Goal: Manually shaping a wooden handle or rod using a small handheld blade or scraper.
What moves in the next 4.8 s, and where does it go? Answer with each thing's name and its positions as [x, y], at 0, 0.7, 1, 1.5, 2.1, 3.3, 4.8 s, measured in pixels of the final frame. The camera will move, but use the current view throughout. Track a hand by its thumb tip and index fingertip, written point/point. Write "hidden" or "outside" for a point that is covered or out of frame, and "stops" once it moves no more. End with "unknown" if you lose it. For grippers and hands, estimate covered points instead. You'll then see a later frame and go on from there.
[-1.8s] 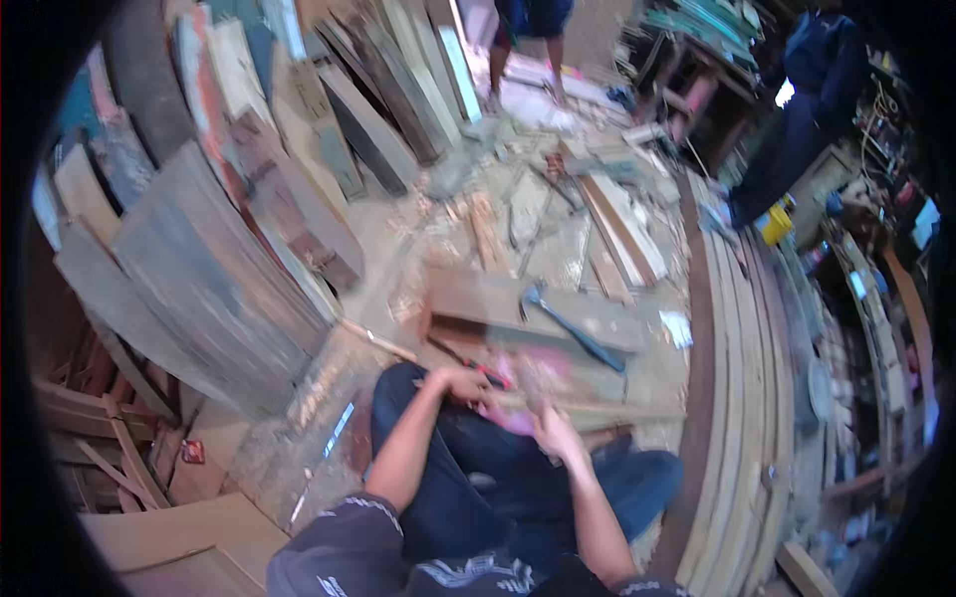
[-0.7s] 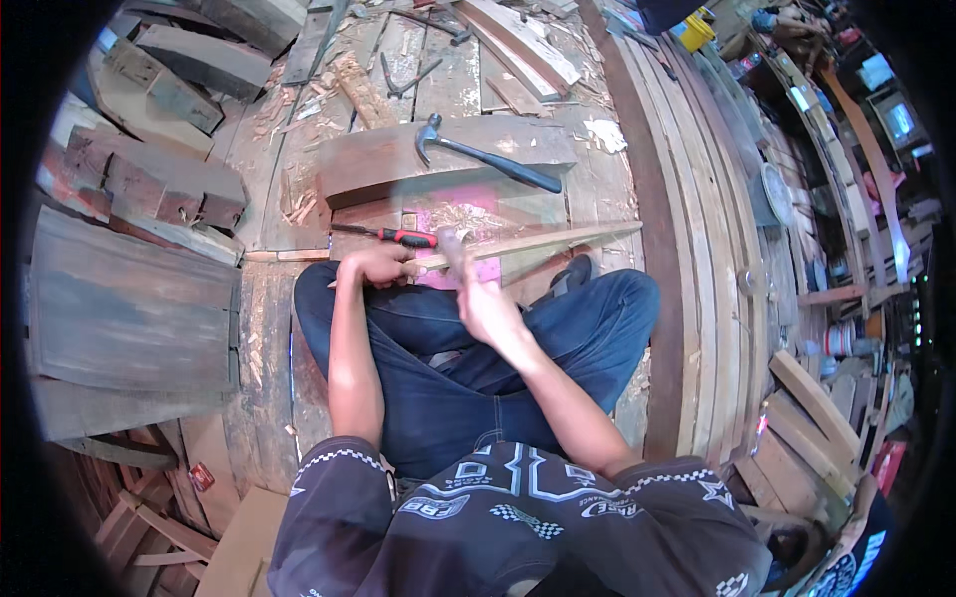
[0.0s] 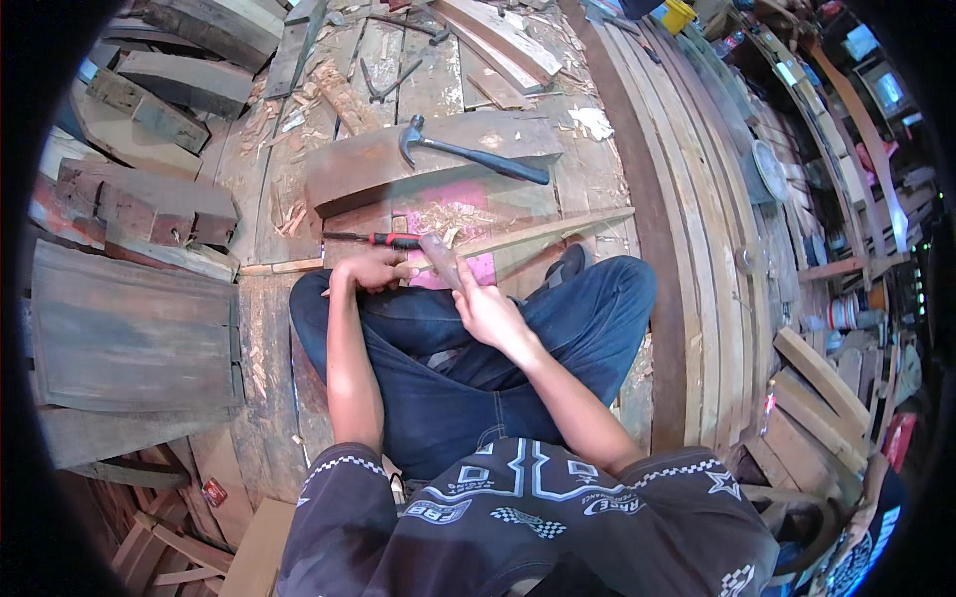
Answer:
flat brown sanding stick: [450, 273] [442, 268] [446, 265] [445, 264] [455, 266] [499, 253] [526, 237]
left hand: [414, 273]/[403, 280] [415, 266]/[407, 264] [419, 264]/[409, 258] [414, 262]/[411, 253] [394, 267]/[395, 262] [435, 254]/[431, 236] [438, 250]/[433, 232]
right hand: [461, 297]/[467, 256] [457, 299]/[451, 250] [462, 293]/[454, 246] [461, 286]/[457, 243] [468, 285]/[458, 243] [495, 263]/[505, 250] [517, 243]/[528, 235]

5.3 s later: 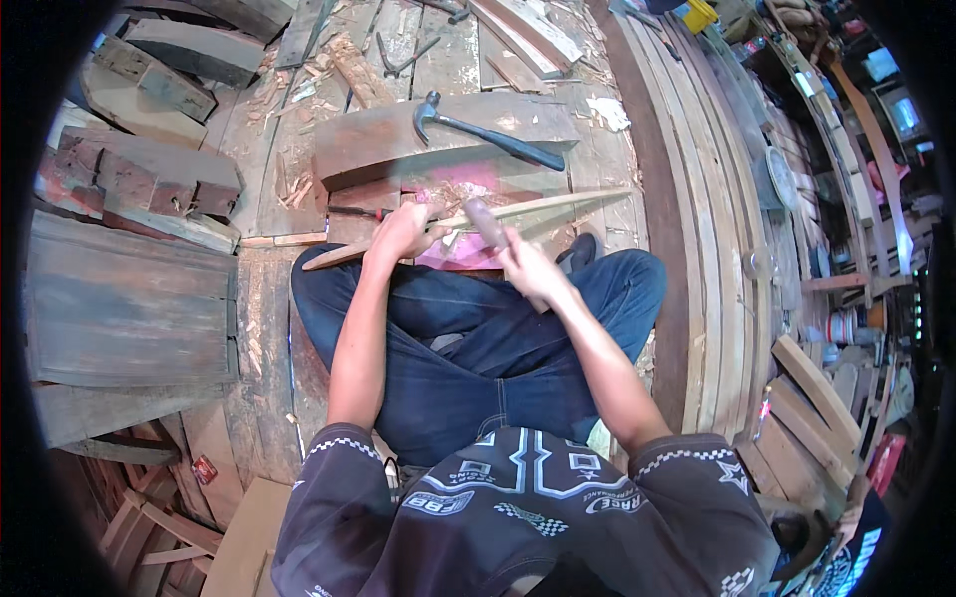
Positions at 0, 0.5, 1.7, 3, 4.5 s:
flat brown sanding stick: [494, 237] [542, 222] [521, 228] stops
right hand: [500, 252]/[506, 237] [536, 224]/[545, 216] [522, 239]/[528, 219] [513, 241]/[523, 195] [512, 240]/[520, 197]

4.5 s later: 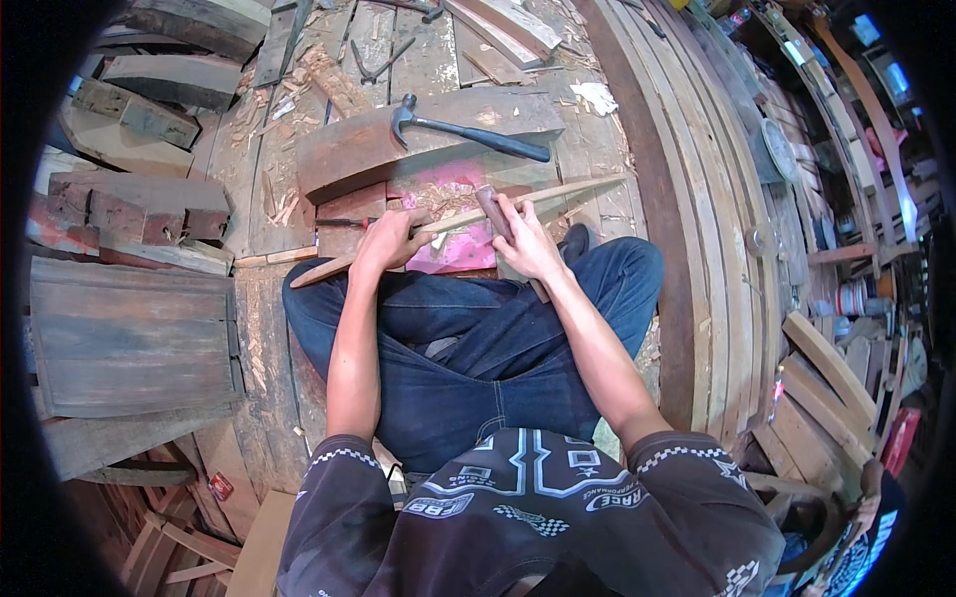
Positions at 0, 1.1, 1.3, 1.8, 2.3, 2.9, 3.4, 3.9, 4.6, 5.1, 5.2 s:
left hand: [430, 237]/[427, 222] [431, 237]/[424, 226] [430, 237]/[425, 225] [430, 237]/[427, 223] [431, 235]/[444, 214] [431, 238]/[441, 217] [433, 236]/[431, 214] [451, 227]/[440, 217] stops

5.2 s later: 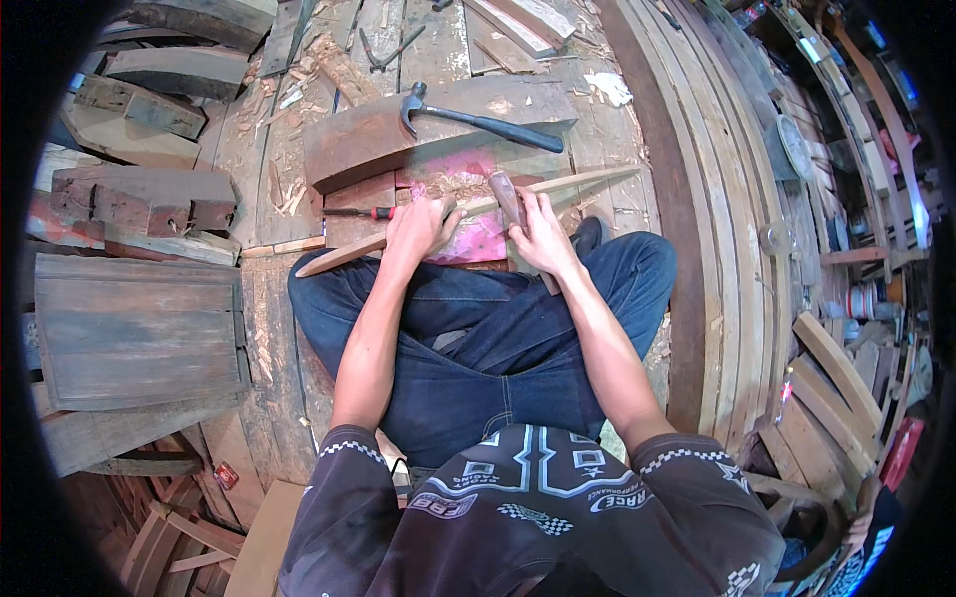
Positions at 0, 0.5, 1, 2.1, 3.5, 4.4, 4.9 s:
long tapered wooden stick: [469, 207] [468, 210] [445, 218] [461, 214] [465, 215] [473, 212] [451, 220]
flat brown sanding stick: [515, 216] [515, 215] [464, 227] [519, 210] [516, 206] [453, 235] [474, 225]
left hand: [462, 213]/[451, 207] [457, 215]/[445, 214] [439, 232]/[429, 224] stops
right hand: [515, 226]/[520, 187] [516, 225]/[521, 183] [463, 246]/[472, 198] [515, 215]/[527, 174] [511, 219]/[521, 175] [464, 258]/[460, 207] [478, 247]/[478, 198]

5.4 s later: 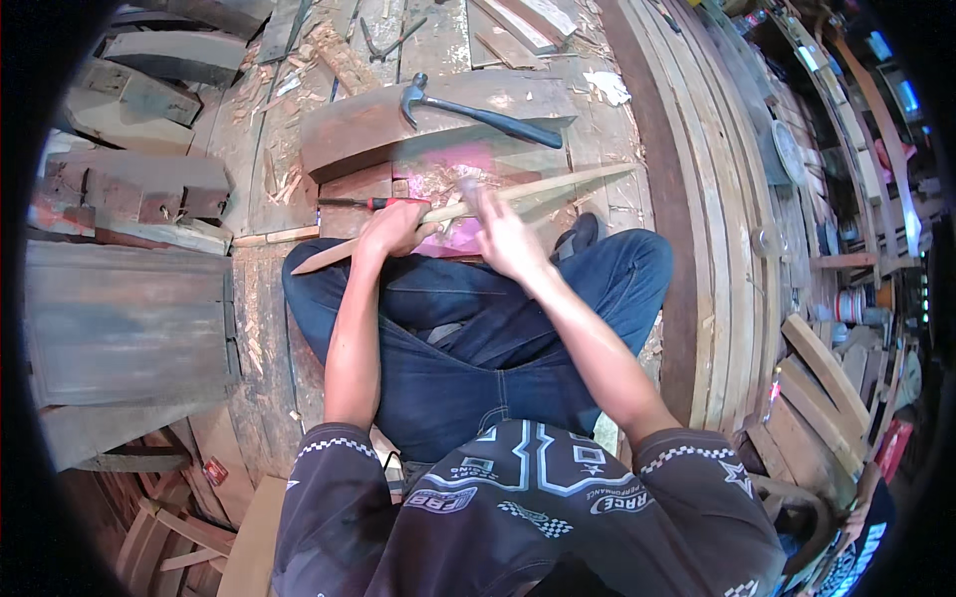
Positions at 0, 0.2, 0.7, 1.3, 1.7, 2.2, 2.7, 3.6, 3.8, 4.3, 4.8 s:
long tapered wooden stick: [453, 210] [460, 207] [457, 209] [464, 207] stops
flat brown sanding stick: [480, 213] [509, 204] [487, 209] [538, 204] [530, 197] stops
left hand: [435, 227]/[423, 218] [440, 226]/[424, 218] [437, 226]/[426, 217] [446, 215]/[431, 215] [455, 211]/[433, 209] [461, 210]/[441, 208] [457, 212]/[441, 208] stops
right hand: [485, 233]/[490, 186] [503, 221]/[515, 177] [487, 231]/[497, 183] [534, 211]/[549, 175] [528, 210]/[543, 170] stops

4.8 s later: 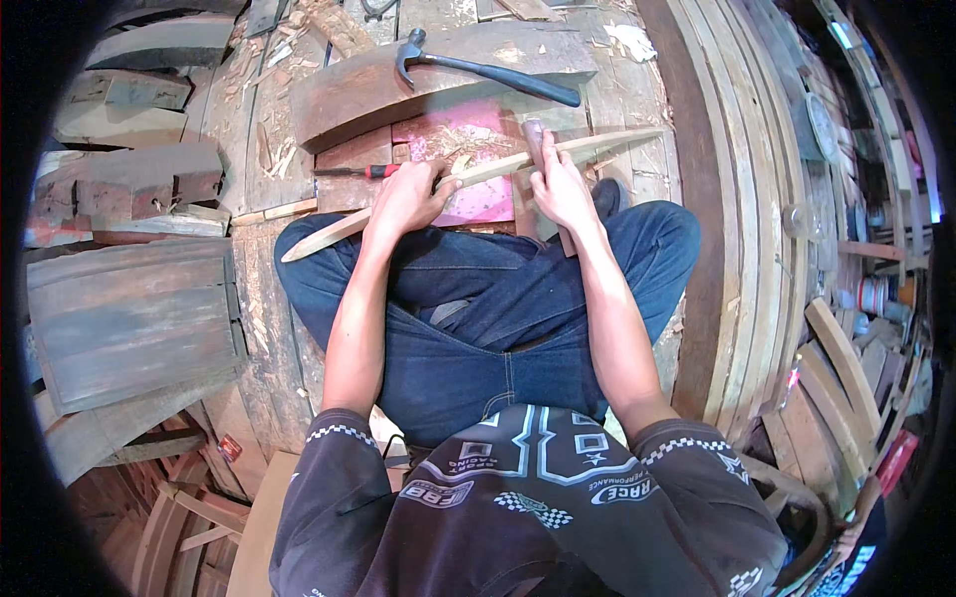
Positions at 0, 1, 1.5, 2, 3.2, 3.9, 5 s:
long tapered wooden stick: [472, 175] [461, 178] [471, 174] [472, 174] [475, 170] [454, 182] [448, 195]
flat brown sanding stick: [538, 158] [491, 184] [544, 165] [535, 168] [547, 157] [528, 167] [503, 165]
left hand: [457, 182]/[443, 180] [454, 180]/[439, 182] [457, 180]/[443, 177] [458, 179]/[445, 176] [457, 180]/[443, 177] [436, 190]/[423, 185] [426, 212]/[409, 203]
right hand: [535, 173]/[552, 129] [502, 207]/[497, 156] [541, 188]/[550, 141] [534, 184]/[540, 138] [541, 174]/[544, 130] [532, 182]/[542, 134] [512, 184]/[506, 135]

